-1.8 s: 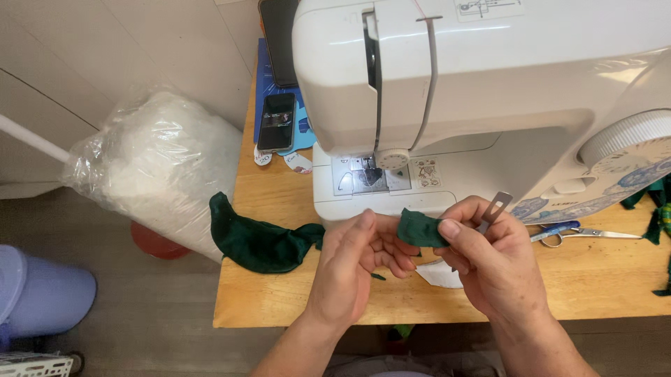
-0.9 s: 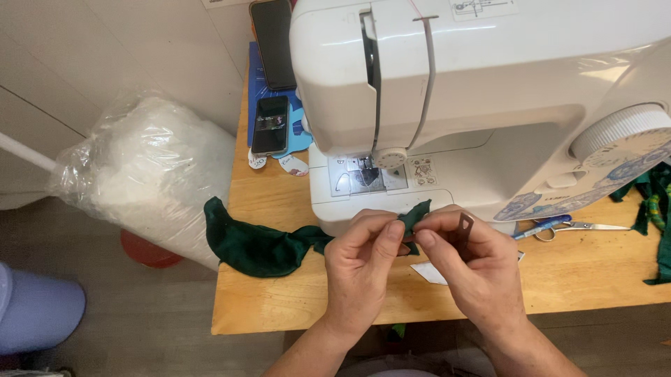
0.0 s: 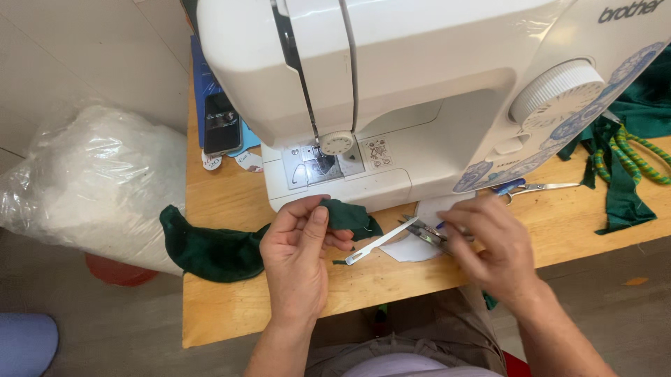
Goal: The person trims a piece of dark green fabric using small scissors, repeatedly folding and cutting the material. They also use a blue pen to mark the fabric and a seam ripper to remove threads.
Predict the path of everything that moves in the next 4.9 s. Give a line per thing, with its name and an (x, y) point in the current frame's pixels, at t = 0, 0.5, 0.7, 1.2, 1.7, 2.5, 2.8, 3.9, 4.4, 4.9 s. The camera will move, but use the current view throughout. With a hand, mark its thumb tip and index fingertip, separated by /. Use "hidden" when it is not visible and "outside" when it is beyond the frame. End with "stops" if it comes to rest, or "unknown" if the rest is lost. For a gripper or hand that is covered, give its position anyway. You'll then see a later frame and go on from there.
small dark green fabric piece: (345, 216) (367, 208) (367, 211) (367, 218) (384, 224) (383, 225) (382, 228) (385, 231) (383, 229) (377, 201)
small thread snips with black blades: (429, 235) (438, 246) (447, 242) (473, 221) (427, 209) (403, 202) (406, 204) (404, 205) (428, 197) (424, 196)
left hand: (322, 211)/(325, 200) (361, 217)/(352, 199) (358, 214)/(352, 206) (355, 210)/(352, 198) (374, 216)/(369, 206) (375, 215)/(370, 208) (373, 217)/(370, 211) (377, 218)/(371, 217) (377, 215)/(371, 208) (376, 213)/(369, 207)
right hand: (443, 229)/(437, 221) (447, 271)/(451, 251) (459, 264)/(452, 242) (476, 233)/(480, 228) (425, 216)/(402, 197) (392, 207)/(383, 210) (397, 212)/(387, 207) (394, 212)/(394, 212) (407, 217)/(403, 211) (403, 204)/(403, 210)

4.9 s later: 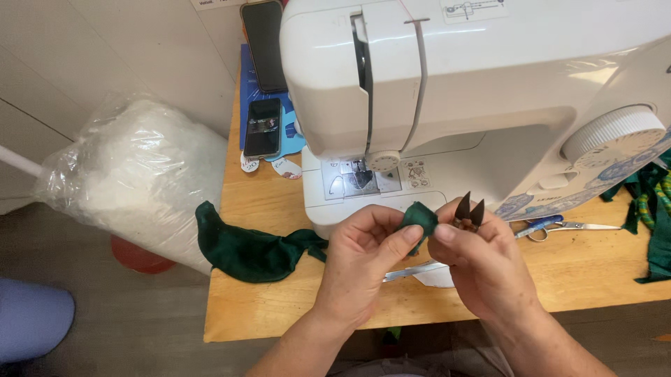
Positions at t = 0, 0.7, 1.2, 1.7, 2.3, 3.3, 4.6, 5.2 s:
small dark green fabric piece: (418, 221) (409, 234) (405, 235) (410, 236) (415, 234) (413, 236) (420, 239) (419, 237)
small thread snips with black blades: (467, 222) (466, 218) (441, 239) (436, 236) (445, 239) (433, 240) hidden hidden
left hand: (417, 233)/(410, 226) (403, 234)/(400, 231) (403, 239)/(403, 232) (408, 242)/(409, 239) (408, 235)/(407, 226) (412, 233)/(413, 223) (416, 237)/(416, 228) (418, 236)/(419, 223)
right hand: (444, 228)/(442, 233) (468, 217)/(436, 225) (450, 233)/(424, 245) (447, 231)/(432, 253) (455, 230)/(433, 245) (441, 239)/(427, 238) (442, 233)/(439, 250) (443, 236)/(432, 250)

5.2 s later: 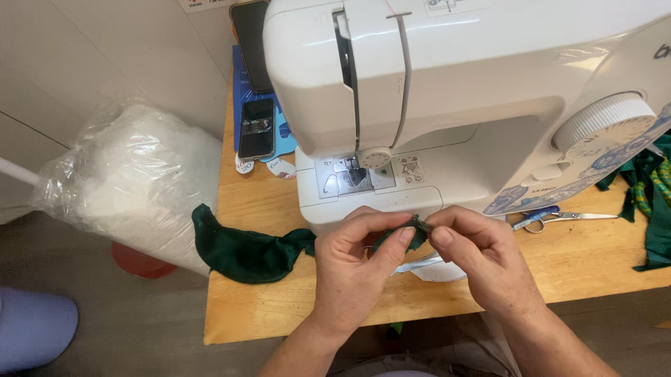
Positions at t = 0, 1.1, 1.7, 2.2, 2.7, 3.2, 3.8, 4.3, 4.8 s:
small dark green fabric piece: (412, 232) (419, 222) (424, 232) (427, 220) (409, 222) (410, 221) (386, 222) (399, 231) (403, 228)
flat slotted metal tool: (414, 264) (414, 264) (414, 264) (414, 264) (414, 264) (414, 264) (414, 264) (400, 289) (390, 272)
small thread snips with black blades: hidden (468, 214) (461, 219) (474, 219) (466, 220) (457, 225) (429, 268) (420, 261) (410, 258)
left hand: (410, 231)/(411, 218) (393, 219)/(398, 207) (410, 239)/(401, 205) (379, 214)/(385, 231) (386, 218)/(395, 225) (383, 219)/(394, 225) (364, 217)/(369, 218) (377, 223)/(380, 222) (386, 240)/(379, 237)
right hand: (436, 230)/(426, 245) (443, 218)/(452, 234) (436, 231)/(435, 231) (442, 222)/(444, 229) (445, 221)/(436, 236) (431, 237)/(429, 240) (425, 272)/(424, 260) (418, 263)/(417, 248) (418, 233)/(417, 234)

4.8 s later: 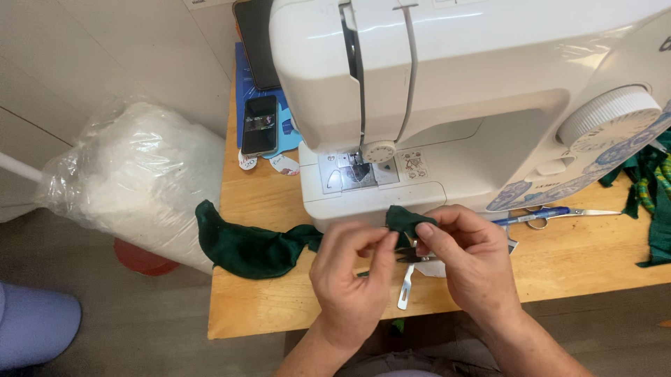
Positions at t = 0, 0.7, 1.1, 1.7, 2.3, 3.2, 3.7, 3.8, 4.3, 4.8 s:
small dark green fabric piece: (407, 222) (414, 222) (401, 216) (398, 209) (400, 203) (368, 206) (364, 206) (363, 204) (371, 202) (377, 203)
flat slotted metal tool: (409, 273) (409, 273) (409, 273) (409, 273) (409, 273) (409, 273) (409, 273) (409, 273) (405, 253) (434, 262)
small thread snips with black blades: (417, 254) (417, 254) (417, 254) (417, 254) (417, 254) (429, 254) (439, 245) (463, 239) (475, 236) (475, 236)
left hand: (391, 233)/(384, 231) (397, 227)/(402, 237) (392, 230)/(396, 230) (395, 222)/(388, 223) (381, 218)/(388, 215) (360, 224)/(357, 218) (358, 221)/(354, 216) (357, 220)/(353, 216) (364, 218)/(358, 213) (369, 222)/(363, 214)
right hand: (422, 228)/(421, 228) (425, 238)/(422, 233) (424, 227)/(422, 228) (413, 221)/(418, 225) (413, 220)/(416, 222) (444, 261)/(446, 254) (463, 256)/(460, 246) (482, 251)/(479, 243) (409, 327)/(395, 286) (453, 292)/(450, 277)

